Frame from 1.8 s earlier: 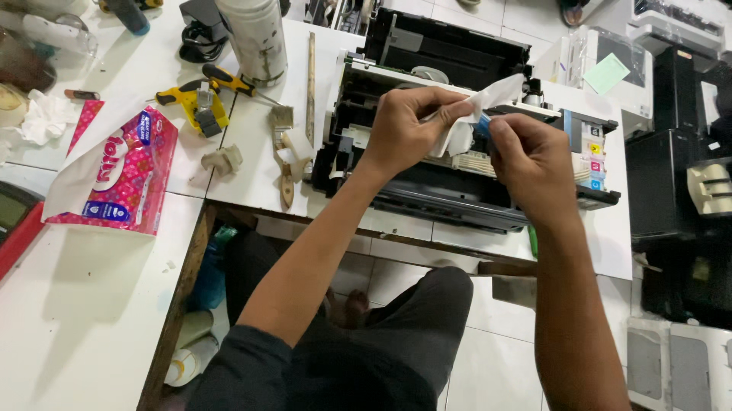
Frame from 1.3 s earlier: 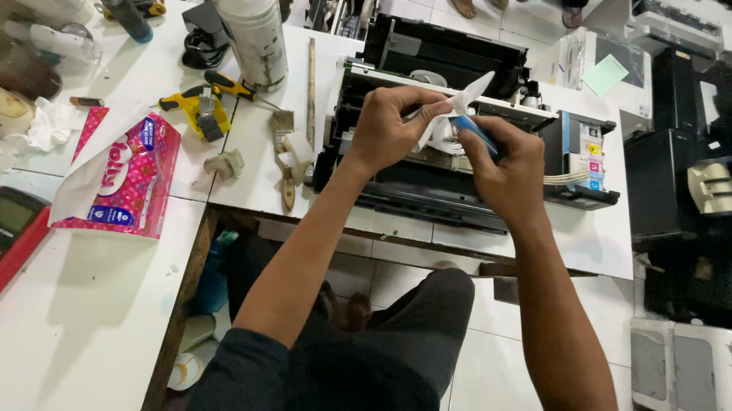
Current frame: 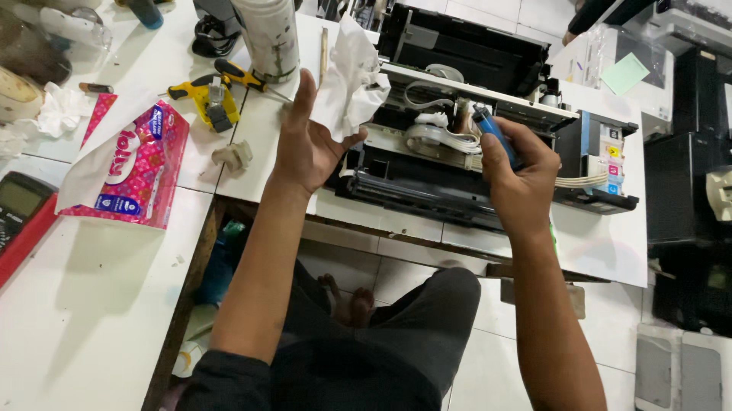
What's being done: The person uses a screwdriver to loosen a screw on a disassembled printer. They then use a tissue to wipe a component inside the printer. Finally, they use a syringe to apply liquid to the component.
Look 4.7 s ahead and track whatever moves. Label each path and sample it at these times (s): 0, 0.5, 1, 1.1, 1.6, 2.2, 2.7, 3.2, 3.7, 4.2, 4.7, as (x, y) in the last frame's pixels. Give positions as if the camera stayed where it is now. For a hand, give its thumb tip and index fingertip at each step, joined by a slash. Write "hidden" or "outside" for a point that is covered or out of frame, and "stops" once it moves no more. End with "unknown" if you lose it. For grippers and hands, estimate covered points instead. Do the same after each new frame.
white tissue: (349, 82) (308, 143) stops
syringe with blue plunger: (494, 135) (501, 138) (491, 140) (500, 139) (527, 132) (531, 135) (520, 117) (516, 104) (506, 103) (535, 95) (530, 95)
white ink damper cartridge: (430, 119) (430, 119) (430, 119) (430, 119) (434, 119) (449, 115) (483, 114) (470, 109) stops
left hand: (306, 81)/(320, 68) (310, 142)/(298, 136) (320, 143)/(301, 125) (313, 127)/(291, 112) (432, 123)/(438, 109) (445, 123)/(466, 109) (465, 113)/(508, 80) (473, 137)/(477, 100) (471, 139)/(475, 104) (471, 142)/(473, 83) (477, 123)/(478, 100)
right hand: (485, 135)/(484, 127) (495, 138)/(493, 124) (482, 141)/(481, 129) (493, 139)/(492, 127) (534, 138)/(541, 129) (539, 145)/(542, 137) (480, 130)/(496, 105) (480, 101)/(493, 115) (485, 103)/(481, 90) (522, 103)/(507, 95) (519, 109)/(505, 94)

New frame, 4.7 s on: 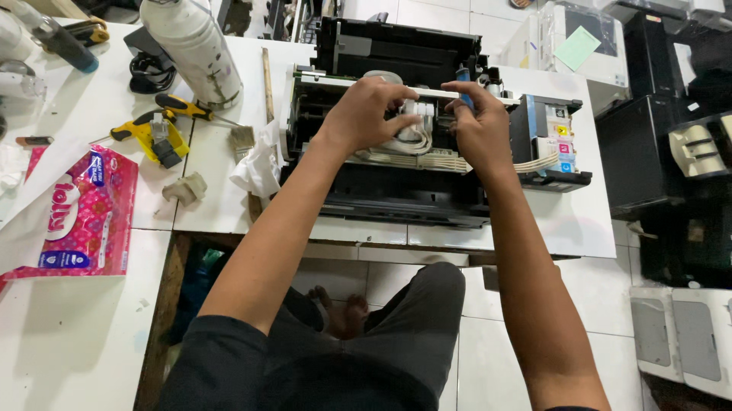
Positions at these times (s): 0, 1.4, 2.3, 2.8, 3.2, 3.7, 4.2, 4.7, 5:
syringe with blue plunger: (464, 87) (457, 89) (463, 90) (458, 92) (465, 91) (473, 94) (512, 132) (523, 147) (528, 134)
left hand: (420, 121)/(418, 97) (419, 92)/(408, 101) (416, 98)/(401, 106) (421, 95)/(410, 108) (420, 95)/(402, 110) (419, 95)/(406, 109) (420, 100)/(413, 106) (417, 94)/(408, 108) (409, 87)/(391, 110)
right hand: (456, 101)/(440, 89) (450, 103)/(434, 101) (452, 103)/(441, 104) (444, 104)/(434, 99) (457, 97)/(446, 76) (467, 101)/(459, 69) (506, 137)/(517, 126) (519, 147)/(528, 146) (525, 133)/(540, 131)

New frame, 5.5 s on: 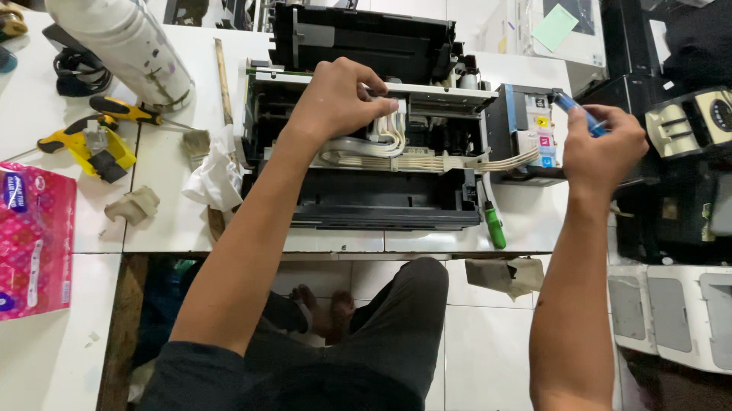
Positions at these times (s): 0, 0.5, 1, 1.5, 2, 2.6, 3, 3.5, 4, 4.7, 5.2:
syringe with blue plunger: (578, 114) (543, 130) (543, 141) stops
left hand: (400, 104)/(385, 96) (395, 104)/(383, 97) (378, 85)/(381, 88) (361, 82)/(367, 75) (356, 82)/(362, 85) (355, 84)/(362, 87) (354, 81)/(361, 85) (354, 79)/(366, 83) (353, 84)/(359, 90) (376, 101)/(369, 76) (390, 107)/(384, 100)
right hand: (577, 106)/(585, 107) (548, 128)/(552, 128) (476, 99)/(489, 75) (365, 116)/(373, 100) (384, 93)/(381, 84) (370, 99)/(373, 88) (371, 107)/(369, 96) (369, 105)/(373, 105) (376, 107)/(376, 96) (441, 80)/(437, 70) (551, 128)/(570, 114)

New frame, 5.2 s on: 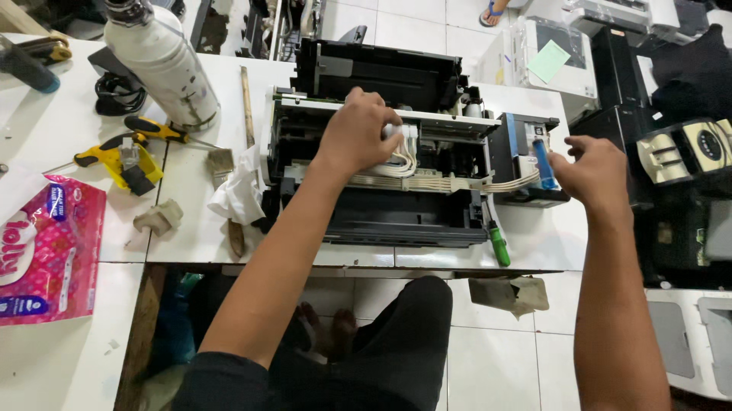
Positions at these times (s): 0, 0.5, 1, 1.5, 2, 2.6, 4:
syringe with blue plunger: (543, 162) (554, 144) (391, 88) (381, 109) stops
left hand: (402, 133)/(396, 127) (393, 133)/(399, 118) (402, 92)/(395, 87) (389, 120)/(382, 109) stops
right hand: (549, 154)/(566, 143) (551, 148)/(561, 147) (398, 119)/(398, 86) (400, 147)/(404, 129) (401, 137)/(403, 129) (410, 142)/(409, 131) (392, 134)/(398, 122)

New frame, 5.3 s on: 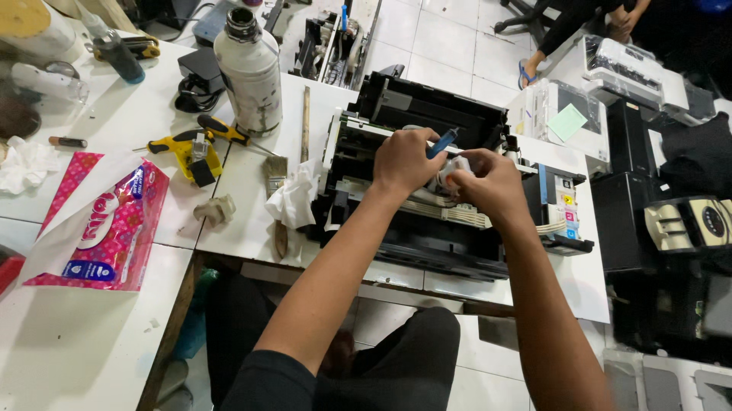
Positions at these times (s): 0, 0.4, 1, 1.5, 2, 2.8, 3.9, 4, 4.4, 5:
syringe with blue plunger: (441, 144) (466, 158) (486, 159) (495, 160) (496, 161) (507, 155) (490, 147) (495, 143) (495, 148) (497, 153)
white ink damper cartridge: (455, 168) (484, 165) (462, 159) (461, 154) (456, 159) (454, 161) (454, 166) (454, 163) (458, 166) (458, 168)
left hand: (444, 154)/(438, 142) (483, 161)/(471, 150) (478, 160)/(476, 141) (471, 168)/(470, 135) (465, 183)/(469, 138) (468, 177)/(463, 154) (467, 181)/(466, 166) (467, 176)/(464, 163) (469, 182)/(468, 166) (468, 186)/(469, 168)
right hand: (451, 177)/(456, 157) (471, 166)/(480, 152) (472, 164)/(477, 153) (487, 171)/(487, 160) (500, 177)/(499, 165) (509, 154)/(506, 143) (510, 129)/(510, 108) (525, 131)/(519, 121) (516, 123)/(519, 136) (522, 135)/(524, 140)

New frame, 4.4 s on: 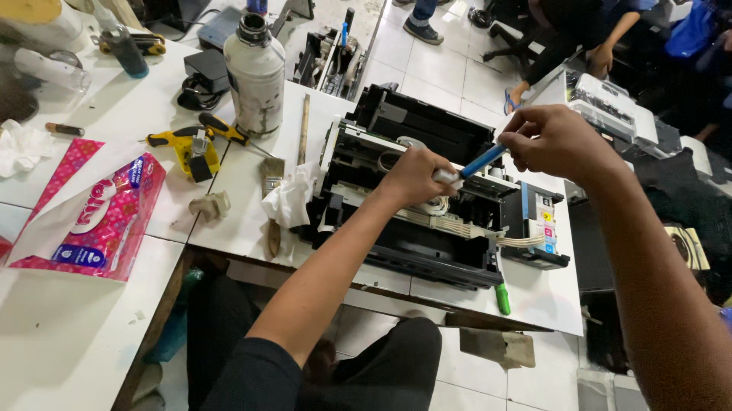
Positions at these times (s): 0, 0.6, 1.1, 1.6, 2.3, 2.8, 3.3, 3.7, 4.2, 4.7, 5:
syringe with blue plunger: (482, 161) (484, 166) (480, 170) (482, 165) (482, 161) (484, 158) (486, 139) (488, 141) (489, 134) (506, 145) (506, 150)
left hand: (456, 193)/(456, 178) (456, 196)/(457, 180) (462, 195)/(463, 182) (464, 195)/(464, 179) (466, 191)/(464, 175) (468, 190)/(465, 174) (466, 181)/(467, 161) (459, 194)/(470, 158) (460, 183)/(463, 141) (458, 188)/(467, 146) (462, 192)/(470, 165)
right hand: (501, 139)/(503, 151) (506, 151)/(508, 156) (498, 156)/(505, 160) (492, 148)/(511, 146) (494, 147)/(516, 140) (493, 143)/(515, 134) (499, 132)/(510, 111) (485, 141)/(490, 127) (472, 151)/(475, 146) (487, 154)/(486, 153) (488, 151)/(485, 152)

